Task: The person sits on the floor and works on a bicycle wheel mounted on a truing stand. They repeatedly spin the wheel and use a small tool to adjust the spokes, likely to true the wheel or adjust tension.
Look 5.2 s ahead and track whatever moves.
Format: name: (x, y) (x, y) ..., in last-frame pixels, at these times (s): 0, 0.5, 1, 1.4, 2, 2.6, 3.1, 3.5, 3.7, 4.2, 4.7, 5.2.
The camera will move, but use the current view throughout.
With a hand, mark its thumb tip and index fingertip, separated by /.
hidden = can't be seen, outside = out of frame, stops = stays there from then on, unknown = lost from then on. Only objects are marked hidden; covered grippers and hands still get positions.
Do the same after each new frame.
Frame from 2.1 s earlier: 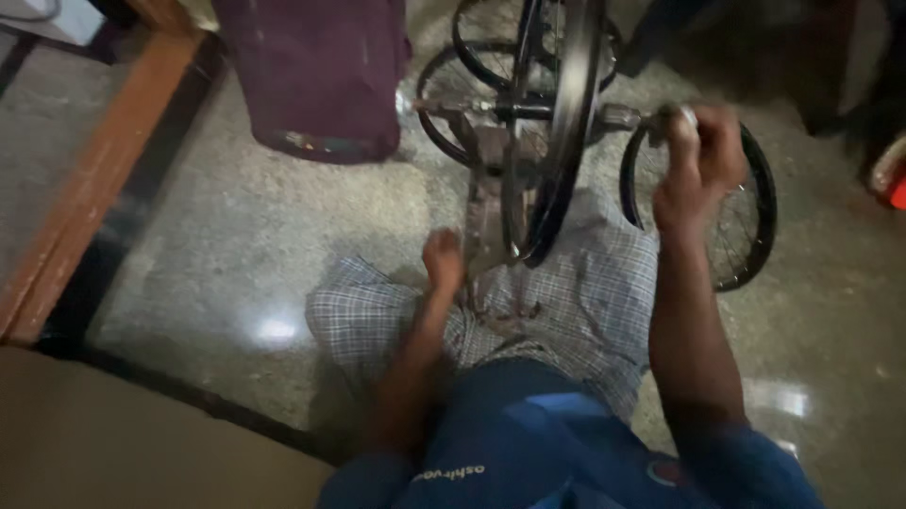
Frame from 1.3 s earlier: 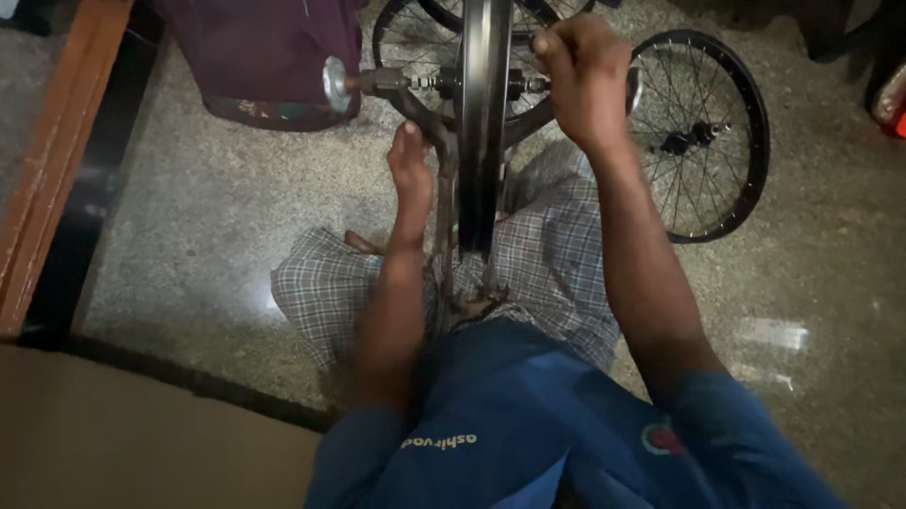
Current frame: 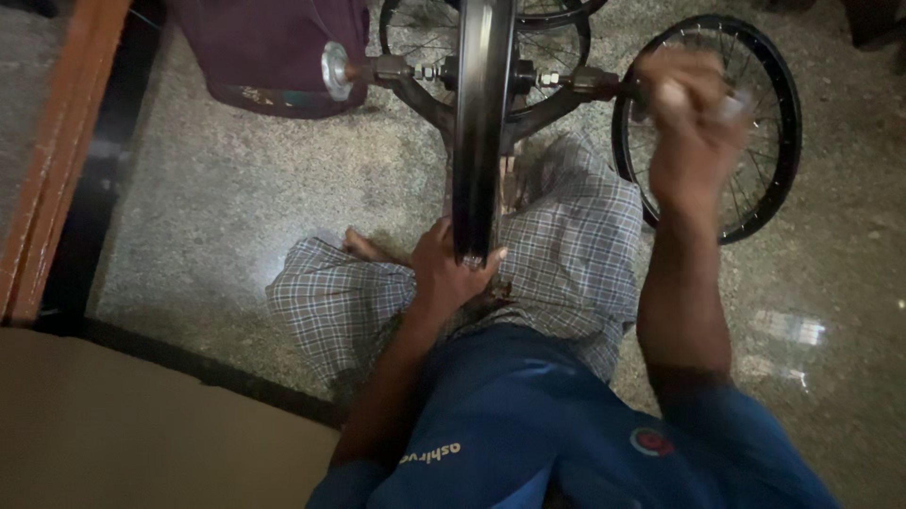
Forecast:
black spoked bicycle wheel: (481, 82) (485, 100) (485, 82) (485, 82) (485, 82) (485, 82) (515, 75) (512, 73) (515, 72) (522, 64) (521, 76) (537, 81)
small metal spoke wrench: (732, 106) (665, 65) (647, 39) (647, 14) (638, 33) (636, 107) hidden hidden hidden hidden hidden hidden
round metal truing stand knob: (337, 71) (337, 71) (337, 71) (330, 72) (332, 80) (329, 77) (336, 75) (351, 83) (345, 74) (342, 61) (348, 78) (336, 72)
left hand: (504, 254)/(472, 225) (481, 258)/(478, 243) (380, 143)/(370, 126) (358, 47)/(359, 57) (346, 53)/(354, 44) (345, 58)/(353, 49) (346, 15)/(357, 8) outside outside/(348, 15) outside (314, 94)/(362, 99) (304, 93)/(342, 99)
right hand: (663, 76)/(646, 83) (624, 60)/(616, 63) (618, 71)/(615, 75) (616, 62)/(621, 80) (605, 48)/(615, 66) (602, 63)/(607, 69) (507, 121)/(497, 117) (497, 121)/(481, 110) (495, 121)/(481, 109) (493, 122)/(486, 109) (489, 117)/(492, 105) (507, 127)/(502, 113)

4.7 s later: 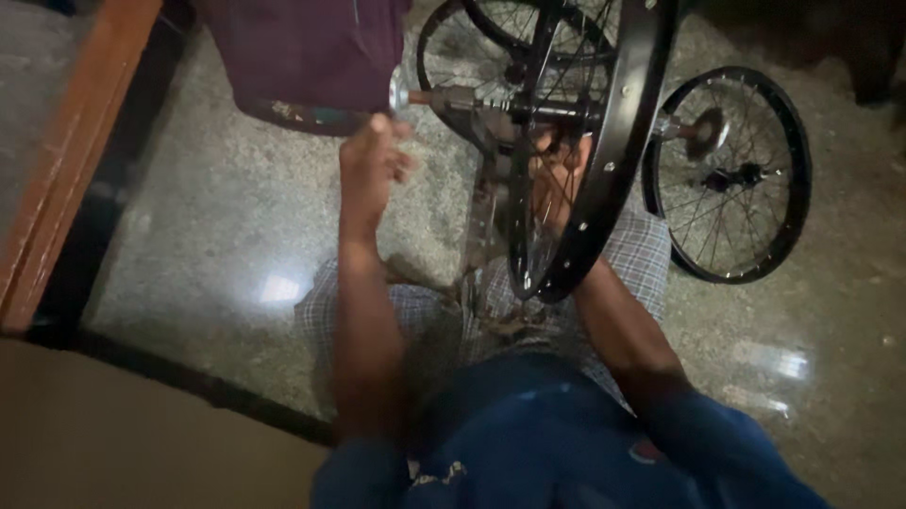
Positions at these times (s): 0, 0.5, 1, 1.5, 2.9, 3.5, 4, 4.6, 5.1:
black spoked bicycle wheel: (587, 116) (576, 110) (528, 181) (809, 360) (864, 433) stops
black spoked bicycle wheel: (731, 178) (731, 178) (731, 178) (731, 178) (757, 189) outside (807, 209) (571, 133) (550, 126)
left hand: (367, 110)/(405, 115) (360, 110)/(389, 115) (402, 92)/(400, 58) (492, 175)/(473, 154) (508, 267)/(499, 259) (492, 266)/(483, 258) (466, 202)/(463, 187) (493, 131)/(490, 96) (541, 156)/(507, 120)
right hand: (539, 147)/(544, 135) (538, 149)/(532, 135) (538, 217)/(535, 203) (800, 386)/(789, 359) (706, 213)/(746, 210) (872, 266)/(892, 257) (702, 202)/(680, 200) (562, 149)/(568, 149) (552, 163)/(557, 149)

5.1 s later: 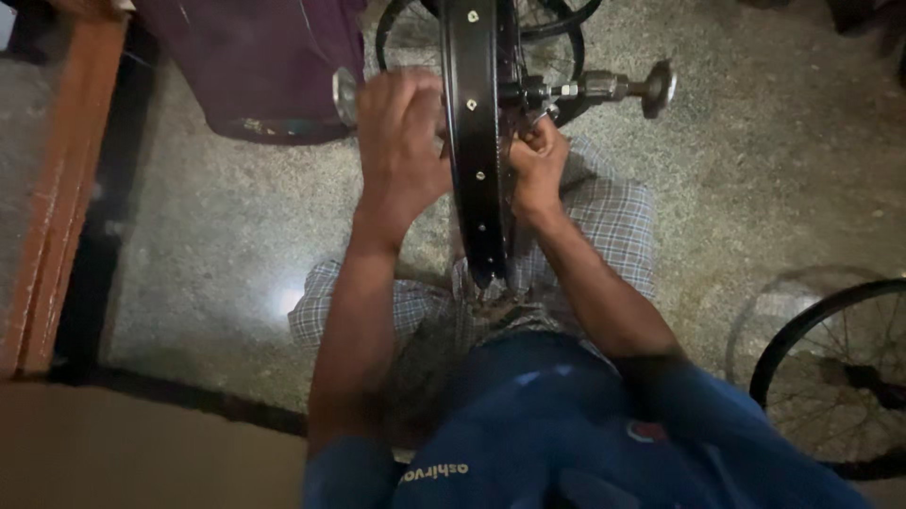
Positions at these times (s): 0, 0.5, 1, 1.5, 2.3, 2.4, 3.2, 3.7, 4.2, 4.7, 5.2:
black spoked bicycle wheel: (478, 99) (495, 105) (497, 102) (513, 94) (521, 92) (521, 93) (511, 91) (510, 76) (501, 102) stops
small metal spoke wrench: (544, 116) (545, 119) (546, 118) hidden hidden hidden hidden hidden (614, 188) (650, 74) (661, 42)
round metal truing stand knob: (344, 96) (348, 90) (346, 94) (343, 93) (338, 100) (330, 91) (337, 87) (328, 70) (350, 98) (341, 105) (358, 91)
round metal truing stand knob: (660, 89) (660, 89) (660, 89) (660, 89) (660, 89) (660, 89) (660, 89) (660, 89) (660, 89) (637, 115) (652, 88)
left hand: (483, 131)/(446, 100) (437, 121)/(423, 64) (341, 57)/(338, 93) (333, 73)/(363, 83) (313, 66)/(347, 97) (318, 84)/(332, 60) outside (312, 29)/(311, 18) (347, 72)/(346, 47) (336, 83)/(338, 63) (370, 55)/(368, 48)
right hand: (508, 140)/(510, 125) (507, 133)/(510, 121) (508, 126)/(512, 130) (515, 135)/(511, 141) (527, 123)/(500, 131) (523, 130)/(501, 132) (499, 139)/(486, 133) (482, 140)/(476, 129) (566, 178)/(569, 166) (610, 98)/(617, 124) (637, 67)/(640, 85)

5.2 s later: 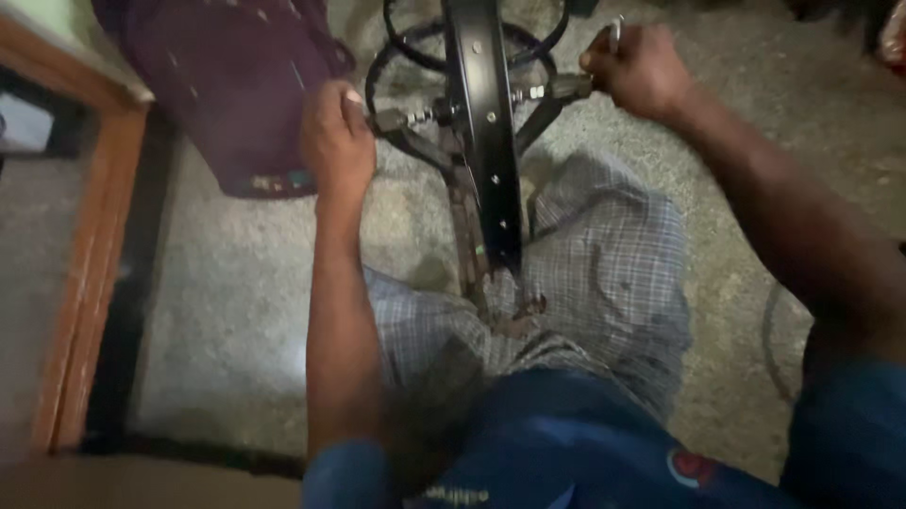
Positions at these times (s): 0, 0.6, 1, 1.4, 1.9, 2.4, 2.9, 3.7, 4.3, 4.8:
black spoked bicycle wheel: (484, 107) (484, 107) (484, 107) (484, 107) (484, 107) (449, 107) (447, 125) stops
small metal spoke wrench: (616, 34) (616, 50) (628, 86) (622, 85) (600, 45) (580, 120) (527, 153) (529, 157) (520, 222) (495, 234)
round metal truing stand knob: (345, 124) (335, 117) (338, 120) (333, 121) (341, 113) (327, 111) stops
round metal truing stand knob: (617, 76) (598, 81) (599, 74) (603, 72) (596, 70) (605, 63) stops
left hand: (353, 86)/(351, 81) (342, 76)/(344, 78) (338, 82)/(339, 75) (341, 67)/(346, 72) (352, 85)/(340, 78) (400, 71)/(403, 82) (428, 227)/(430, 232) (436, 165)/(434, 157) stops
right hand: (600, 60)/(606, 75) (569, 57)/(583, 77) (578, 59)/(585, 78) (572, 88)/(609, 92) (577, 64)/(593, 97) (553, 130)/(550, 137) (524, 153)/(528, 146) (533, 152)/(530, 140) (515, 223)/(513, 217) (490, 263)/(488, 240)

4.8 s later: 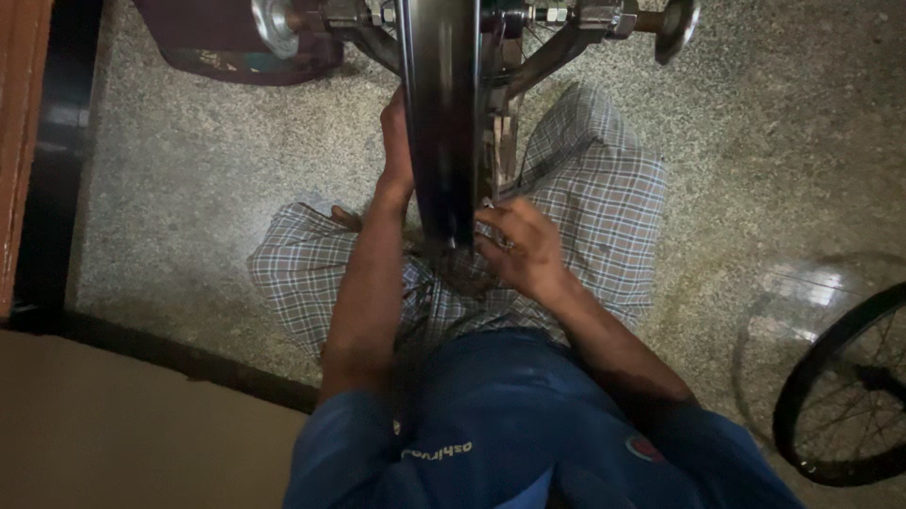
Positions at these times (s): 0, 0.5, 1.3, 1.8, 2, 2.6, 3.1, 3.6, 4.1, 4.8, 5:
black spoked bicycle wheel: (443, 64) (445, 67) (445, 76) (451, 85) (455, 90) (450, 85) (477, 27) (456, 35) (451, 33) (456, 50) (454, 52)
small metal spoke wrench: (488, 206) (487, 212) (512, 140) (494, 163) (494, 168) hidden hidden (488, 153) (489, 165) (490, 183) (495, 158)
left hand: (441, 104)/(439, 86) (438, 99)/(438, 83) (448, 135)/(446, 117) (466, 171)/(465, 155) (463, 173)/(467, 162) (415, 227)/(435, 190) (457, 218)/(433, 178) (431, 194)/(386, 137) (425, 200)/(385, 142) (433, 200)/(403, 138) (425, 205)/(412, 136)
right hand: (477, 236)/(478, 214) (495, 224)/(494, 222) (520, 144)/(521, 127) (485, 157)/(475, 156) (481, 166)/(475, 164) (473, 215)/(464, 200) (482, 208)/(488, 188) (435, 170)/(424, 136) (432, 144)/(439, 105) (493, 189)/(482, 179) (491, 171)/(473, 137)

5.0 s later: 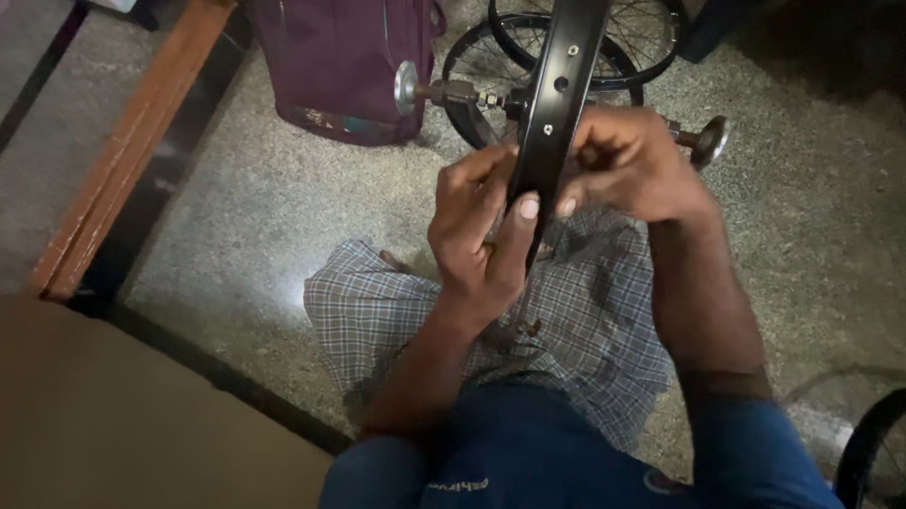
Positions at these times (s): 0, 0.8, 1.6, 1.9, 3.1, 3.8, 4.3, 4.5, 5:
small metal spoke wrench: (570, 187) (598, 114) hidden hidden hidden hidden hidden hidden hidden
left hand: (526, 200)/(521, 157) (530, 206)/(528, 169) (523, 191)/(518, 150) (522, 200)/(519, 160) (524, 181)/(524, 143) (535, 197)/(525, 154) (538, 210)/(521, 167) stops
right hand: (562, 198)/(554, 172) (591, 121)/(591, 111) (531, 159)/(561, 166) (563, 195)/(566, 185) (573, 161)/(574, 156) (575, 175)/(554, 161) (547, 196)/(562, 182) (528, 175)/(538, 150) (557, 212)/(558, 186)

